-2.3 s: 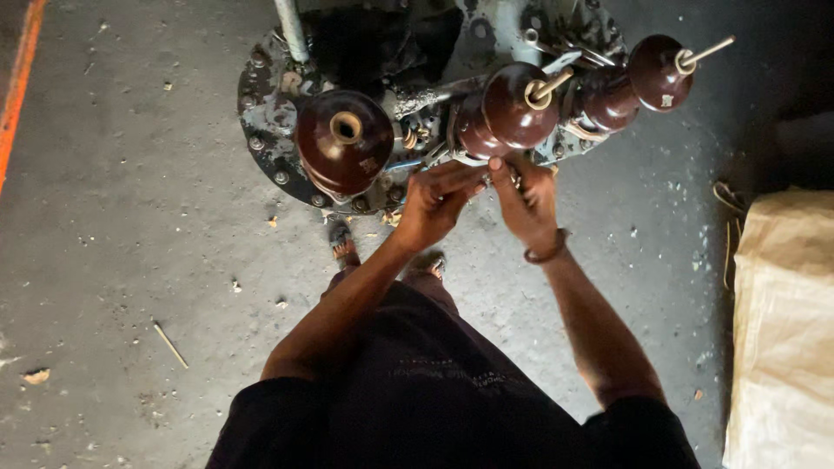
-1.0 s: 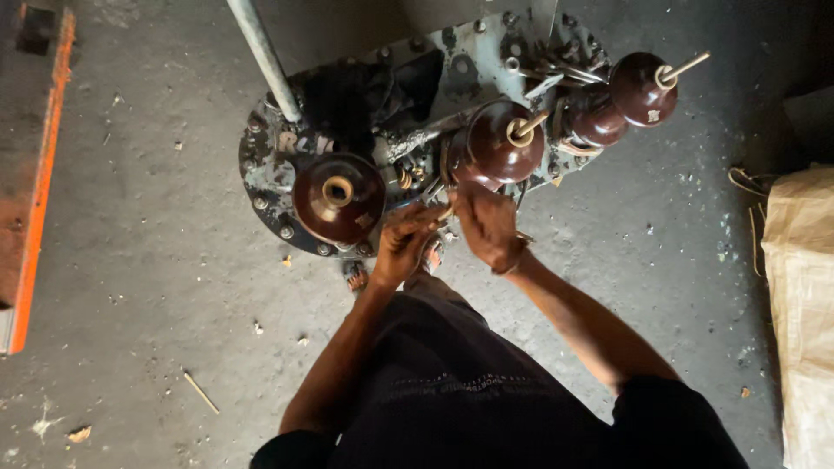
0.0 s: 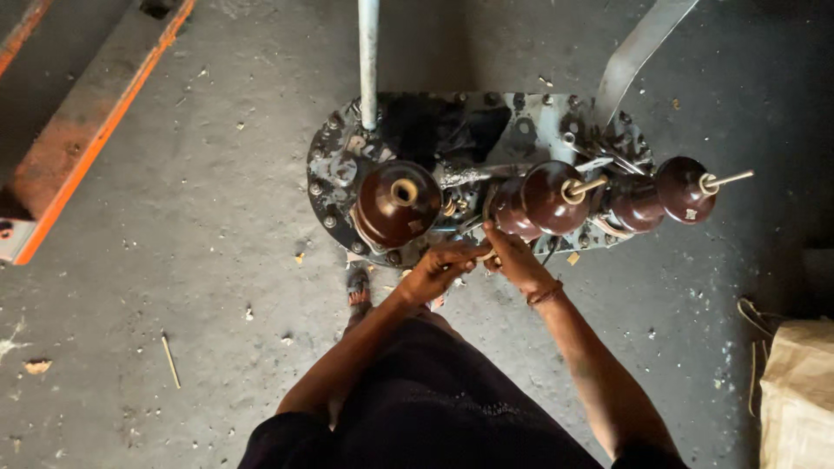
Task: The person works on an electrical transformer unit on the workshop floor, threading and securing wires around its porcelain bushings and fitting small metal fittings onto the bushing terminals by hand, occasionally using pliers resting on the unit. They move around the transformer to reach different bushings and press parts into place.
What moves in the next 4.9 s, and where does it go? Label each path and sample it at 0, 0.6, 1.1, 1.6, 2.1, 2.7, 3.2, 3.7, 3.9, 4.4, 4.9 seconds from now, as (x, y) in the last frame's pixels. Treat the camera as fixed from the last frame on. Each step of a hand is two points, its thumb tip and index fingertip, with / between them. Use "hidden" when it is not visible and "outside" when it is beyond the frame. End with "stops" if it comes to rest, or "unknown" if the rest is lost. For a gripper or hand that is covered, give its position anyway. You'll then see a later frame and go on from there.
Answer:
threaded brass terminal rod: (485, 255) (473, 258) (473, 259) (463, 252) (467, 256) (462, 252) (466, 263) (459, 268) (464, 266) (455, 273) (450, 277)
left hand: (472, 265)/(484, 254) (462, 267)/(469, 263) (465, 266)/(477, 257) (460, 258)/(474, 246) (461, 261)/(476, 248) (455, 259)/(468, 246) (454, 273)/(469, 261) (453, 280)/(469, 260) (454, 278)/(467, 260) (454, 281)/(467, 264) (447, 290)/(463, 275)
right hand: (490, 225)/(486, 246) (476, 241)/(477, 239) (474, 238)/(472, 235) (471, 224)/(475, 245) (469, 220)/(450, 250) (470, 229)/(462, 250) (470, 238)/(464, 262) (466, 240)/(469, 267) (469, 242)/(469, 264) (455, 246)/(465, 264) (447, 258)/(454, 285)

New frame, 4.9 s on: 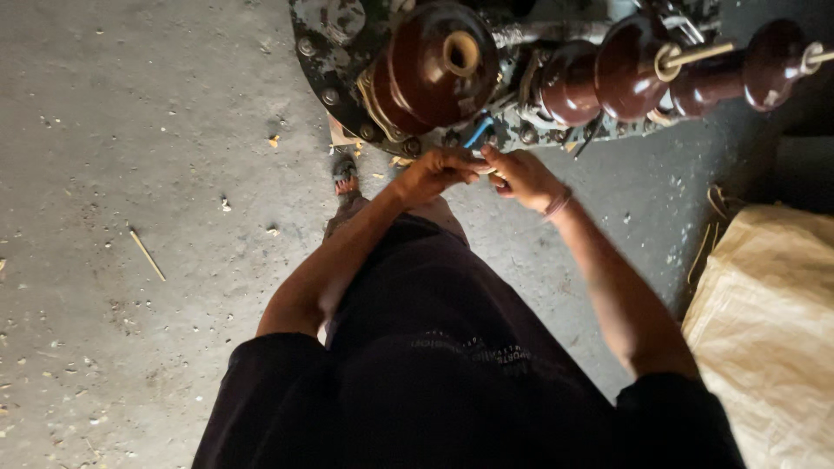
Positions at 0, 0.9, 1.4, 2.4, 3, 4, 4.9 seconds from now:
paper-wrapped lead wire with white end: hidden hidden hidden hidden (426, 182) (429, 178) (398, 217)
threaded brass terminal rod: (483, 167) (464, 163) (468, 155) (418, 126) (300, 146) hidden (365, 130)
left hand: (480, 182)/(500, 165) (447, 174)/(453, 144) (454, 162)/(456, 147) (418, 162)/(414, 146) (366, 179)/(358, 165) (357, 143)/(345, 138) (378, 167)/(376, 157)
right hand: (483, 144)/(486, 176) (479, 135)/(487, 172) (491, 166)/(511, 145) (473, 169)/(487, 129) (417, 184)/(412, 156) (433, 172)/(443, 160) (411, 213)/(428, 193)

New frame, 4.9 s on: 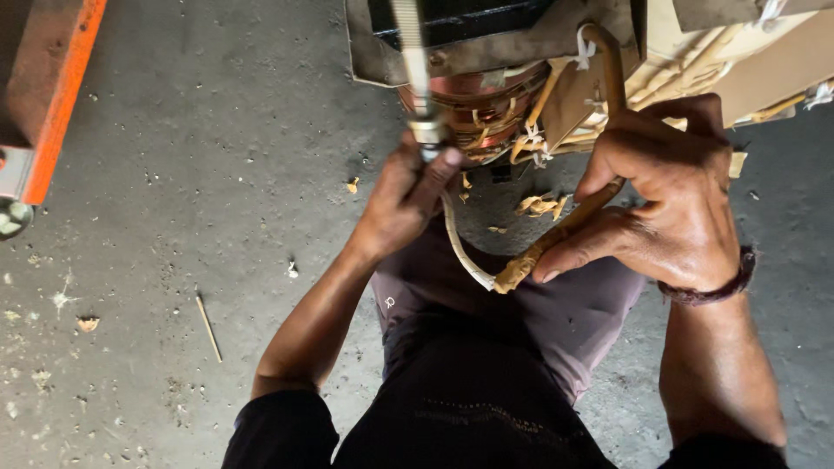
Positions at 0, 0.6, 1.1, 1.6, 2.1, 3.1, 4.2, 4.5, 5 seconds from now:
paper-wrapped lead wire with white end: (508, 279) (456, 170) (472, 113) (448, 62) (414, 64) (482, 24) outside outside (465, 49)
threaded brass terminal rod: (413, 52) outside outside hidden hidden hidden hidden hidden hidden
left hand: (455, 150)/(453, 132) outside outside outside outside outside outside outside outside
right hand: (546, 266)/(604, 202) (491, 171)/(571, 159) (499, 104)/(594, 127) (481, 63)/(574, 95) (449, 81)/(553, 97) (496, 52)/(562, 106) (486, 39)/(523, 64) (483, 38)/(530, 71) (472, 51)/(528, 58)

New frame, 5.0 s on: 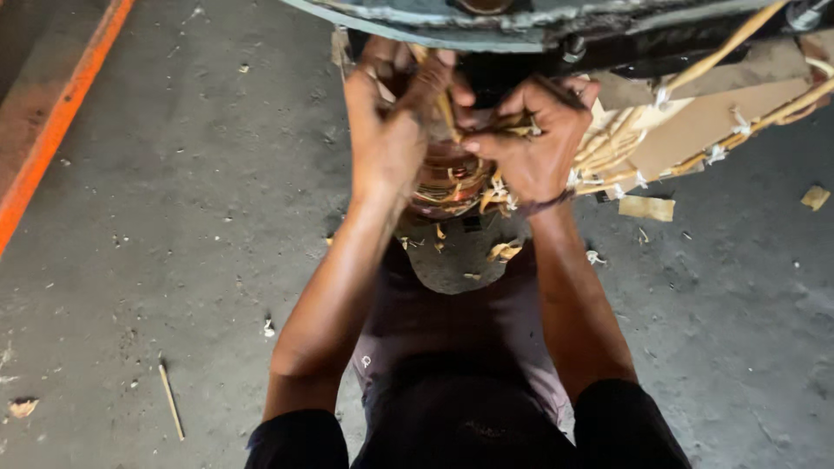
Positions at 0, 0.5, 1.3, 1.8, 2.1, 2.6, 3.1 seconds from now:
paper-wrapped lead wire with white end: (450, 120) (454, 124) (469, 117) (468, 124) (472, 119) (480, 96) (482, 65)
left hand: (441, 54)/(445, 47) (430, 55)/(436, 62) (418, 31)/(421, 48) (415, 39)/(416, 62) (428, 35)/(436, 49) (432, 35)/(442, 31) (447, 30)/(445, 47)
right hand: (454, 121)/(498, 127) (439, 133)/(493, 126) (445, 127)/(495, 116) (446, 136)/(495, 121) (451, 131)/(498, 120) (464, 98)/(504, 101) (485, 69)/(516, 77)

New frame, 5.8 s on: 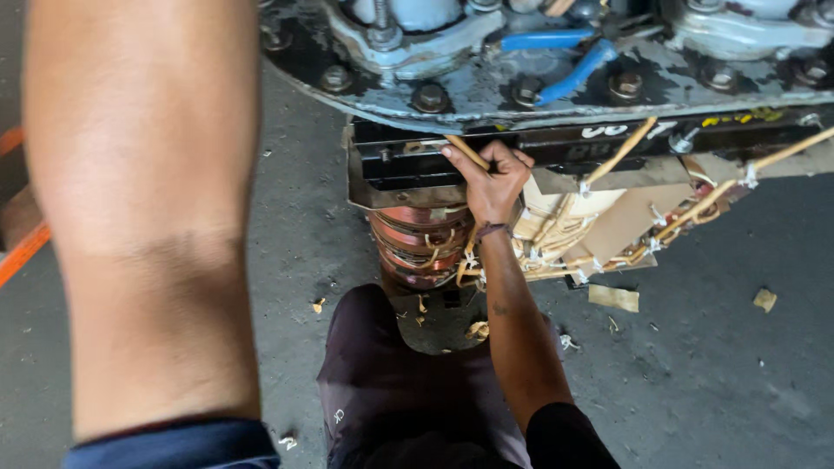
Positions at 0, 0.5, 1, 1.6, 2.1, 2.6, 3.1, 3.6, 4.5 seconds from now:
small dark ring washer: hidden hidden hidden hidden hidden hidden (615, 113) outside outside
right hand: (449, 150)/(479, 175) (460, 178)/(479, 173) (417, 205)/(429, 176) (597, 96)/(617, 92) (568, 117)/(594, 121) (558, 67)/(597, 35) (581, 113)/(645, 92) (687, 113)/(680, 146) outside

